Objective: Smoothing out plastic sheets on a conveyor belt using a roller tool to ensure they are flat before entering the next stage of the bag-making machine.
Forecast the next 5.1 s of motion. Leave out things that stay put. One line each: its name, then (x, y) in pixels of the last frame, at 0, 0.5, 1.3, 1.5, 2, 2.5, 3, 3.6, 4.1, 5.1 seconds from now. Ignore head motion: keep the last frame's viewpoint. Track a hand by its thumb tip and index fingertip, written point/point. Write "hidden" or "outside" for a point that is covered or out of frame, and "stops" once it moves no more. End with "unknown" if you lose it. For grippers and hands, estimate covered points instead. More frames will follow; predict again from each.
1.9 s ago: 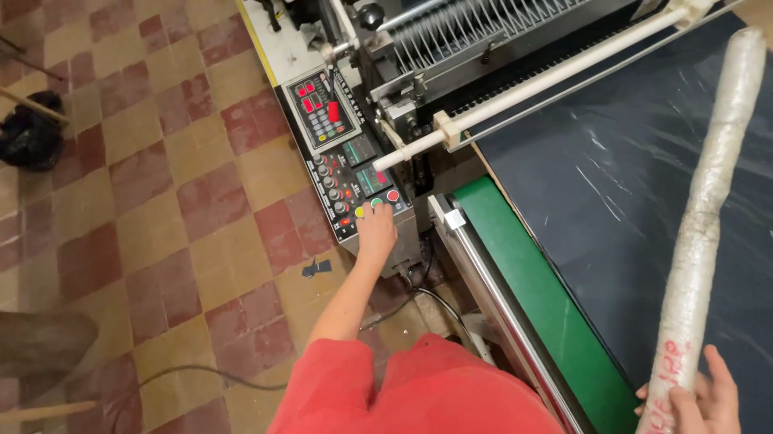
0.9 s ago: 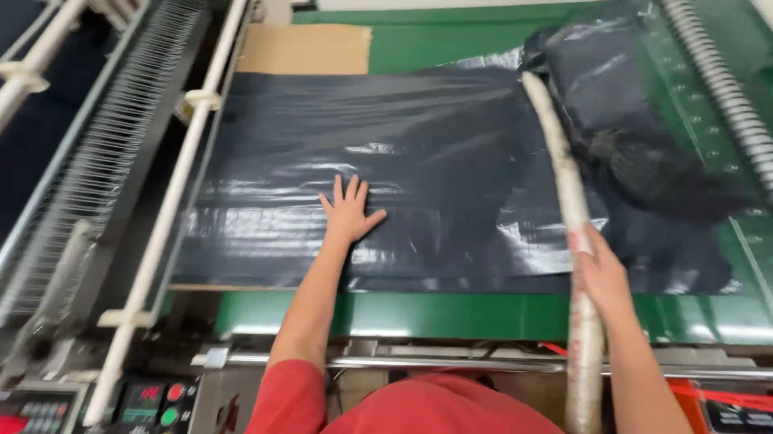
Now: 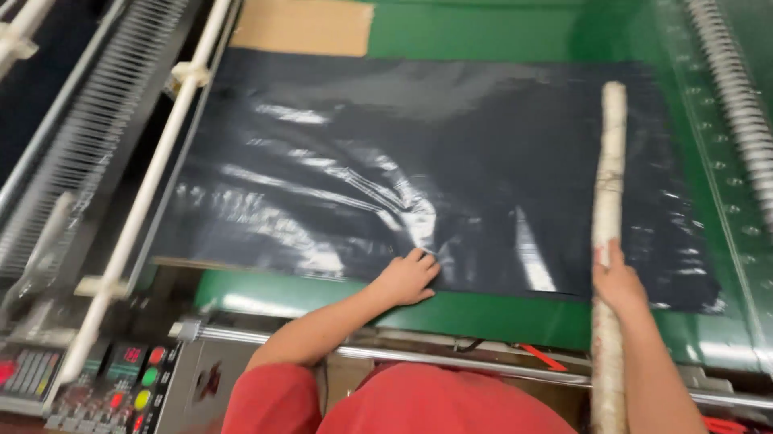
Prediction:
long white wrapped roller stick: (606, 247) (481, 211) (297, 229) (454, 228) (632, 273) (516, 193) (290, 222) (490, 232) (532, 248) (285, 224)
black plastic sheet: (417, 175) (431, 187) (431, 187) (431, 187) hidden hidden hidden hidden hidden hidden
black plastic sheet: hidden hidden (304, 158) (394, 171) (415, 177) (436, 185) (436, 185) (436, 185) (436, 185) hidden
left hand: (432, 295)/(436, 266) (368, 249)/(368, 235) (227, 172)/(220, 156) (304, 154)/(290, 141) (363, 177)/(343, 151) (297, 149)/(282, 127) (219, 160)/(206, 132) (308, 200)/(305, 181) (314, 205)/(317, 189) (228, 184)/(231, 173)
right hand: (598, 251)/(614, 240) (506, 269)/(502, 229) (342, 279)/(323, 244) (454, 245)/(456, 225) (626, 292)/(639, 265) (512, 239)/(526, 209) (332, 274)/(315, 239) (475, 291)/(493, 252) (521, 289)/(535, 258) (331, 282)/(321, 255)

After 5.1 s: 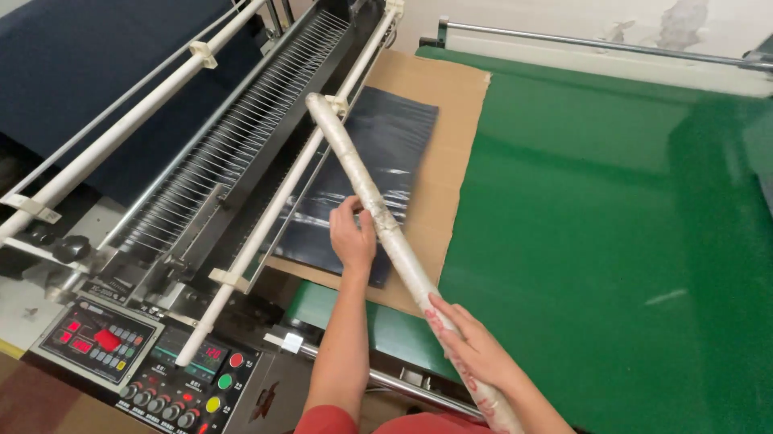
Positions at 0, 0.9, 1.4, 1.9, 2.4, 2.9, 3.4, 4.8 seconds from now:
long white wrapped roller stick: (405, 259) (739, 370) (737, 352) (559, 304) (424, 288) (571, 296) outside (760, 386)
black plastic sheet: (356, 181) (539, 240) (573, 251) (573, 254) (538, 233) (538, 233) hidden hidden
black plastic sheet: hidden hidden hidden hidden hidden (508, 223) (525, 231) hidden
left hand: (366, 212)/(362, 201) (496, 330)/(496, 293) (533, 351)/(529, 315) (523, 318)/(524, 307) (367, 249)/(361, 226) (430, 216)/(416, 198) (459, 229)/(441, 208) (467, 222)/(451, 202)
right hand: (443, 328)/(431, 297) (740, 404)/(743, 377) (734, 393)/(730, 360) (584, 354)/(567, 314) (458, 345)/(444, 312) (576, 321)/(572, 296) outside (760, 402)/(761, 377)

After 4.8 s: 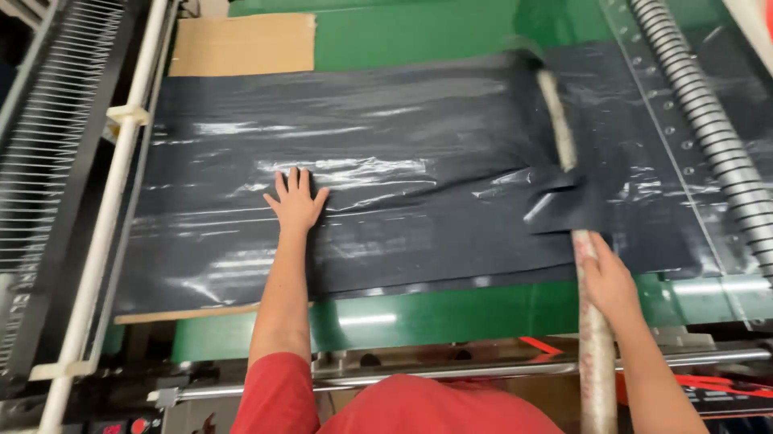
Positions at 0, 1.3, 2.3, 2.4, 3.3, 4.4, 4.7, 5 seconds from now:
long white wrapped roller stick: (585, 244) (351, 242) (554, 232) (556, 222) (570, 211) (347, 202) (317, 245) (557, 232)
black plastic sheet: (362, 183) (508, 179) hidden hidden hidden hidden hidden hidden
black plastic sheet: hidden (288, 192) (367, 182) (367, 183) hidden hidden hidden hidden
black plastic sheet: hidden hidden hidden hidden (363, 177) (370, 194) (370, 194) hidden
black plastic sheet: hidden hidden hidden hidden hidden hidden (277, 182) (350, 187)
left hand: (324, 188)/(304, 173) (241, 190)/(231, 178) (340, 192)/(322, 173) (339, 191)/(321, 173) (327, 188)/(306, 169) (201, 161)/(182, 143) (212, 195)/(199, 183) (306, 195)/(285, 177)
right hand: (584, 257)/(586, 235) (383, 271)/(366, 244) (570, 262)/(563, 232) (568, 249)/(562, 218) (567, 222)/(572, 203) (380, 244)/(372, 213) (349, 275)/(337, 251) (564, 258)/(569, 245)

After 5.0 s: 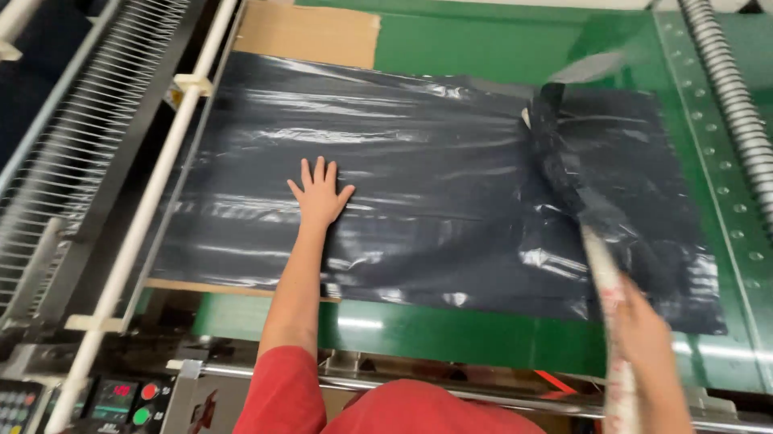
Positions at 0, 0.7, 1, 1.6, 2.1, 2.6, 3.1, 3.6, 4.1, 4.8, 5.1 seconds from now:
long white wrapped roller stick: (604, 268) (630, 268) (498, 209) (564, 257) (603, 273) (439, 224) (424, 249) (603, 273) (638, 277) (459, 254) (669, 305)
black plastic sheet: (405, 187) (421, 187) (433, 203) hidden hidden hidden hidden hidden hidden hidden hidden
black plastic sheet: hidden hidden hidden (410, 184) (434, 198) (457, 206) (457, 206) hidden hidden hidden hidden
black plastic sheet: hidden hidden hidden hidden hidden hidden (349, 185) (418, 196) (411, 196) (629, 233) hidden
black plastic sheet: hidden hidden hidden hidden hidden hidden hidden hidden hidden (401, 203) (428, 203)
left hand: (351, 187)/(333, 166) (379, 197)/(361, 172) (308, 162)/(294, 141) (328, 181)/(311, 165) (403, 215)/(389, 185) (294, 174)/(283, 151) (293, 183)/(288, 171) (391, 201)/(371, 176) (387, 207)/(371, 181) (297, 164)/(288, 154) (381, 198)/(363, 174)
right hand: (610, 294)/(612, 283) (639, 282)/(641, 259) (516, 245)/(516, 211) (565, 273)/(562, 255) (613, 317)/(615, 290) (465, 269)/(456, 229) (444, 287)/(434, 263) (616, 339)/(617, 309) (640, 302)/(645, 275) (479, 292)/(469, 262) (673, 324)/(678, 301)

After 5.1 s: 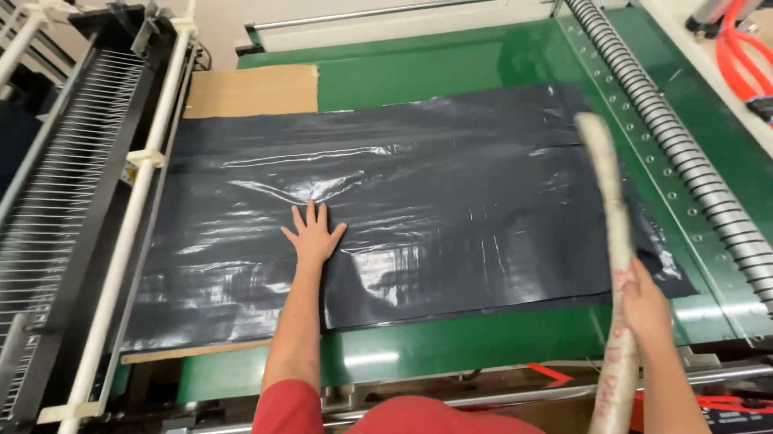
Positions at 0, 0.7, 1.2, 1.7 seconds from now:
long white wrapped roller stick: (622, 265) (528, 208) (271, 309) (590, 243)
black plastic sheet: (380, 217) (380, 218) (448, 211) hidden
black plastic sheet: hidden hidden (249, 228) (377, 214)
left hand: (343, 223)/(322, 204) (326, 227)/(311, 208) (198, 245)/(182, 231) (324, 223)/(302, 208)
right hand: (628, 282)/(629, 260) (546, 256)/(540, 226) (342, 332)/(311, 310) (606, 278)/(606, 255)

